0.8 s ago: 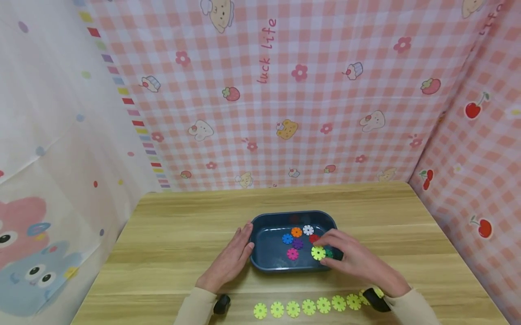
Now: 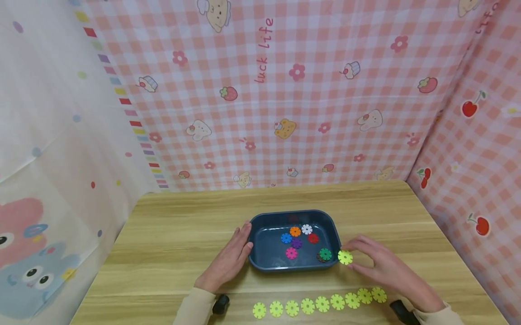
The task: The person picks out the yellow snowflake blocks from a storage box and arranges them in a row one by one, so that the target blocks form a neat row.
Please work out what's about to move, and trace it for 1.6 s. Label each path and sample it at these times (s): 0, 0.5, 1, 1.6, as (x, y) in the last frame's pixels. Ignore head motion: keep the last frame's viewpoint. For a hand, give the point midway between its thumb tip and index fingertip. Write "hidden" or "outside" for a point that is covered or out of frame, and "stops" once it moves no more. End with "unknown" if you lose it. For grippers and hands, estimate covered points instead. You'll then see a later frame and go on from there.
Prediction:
yellow snowflake block: (345, 257) (361, 263) (374, 269) (389, 277)
right hand: (339, 255) (353, 260) (367, 266) (381, 274)

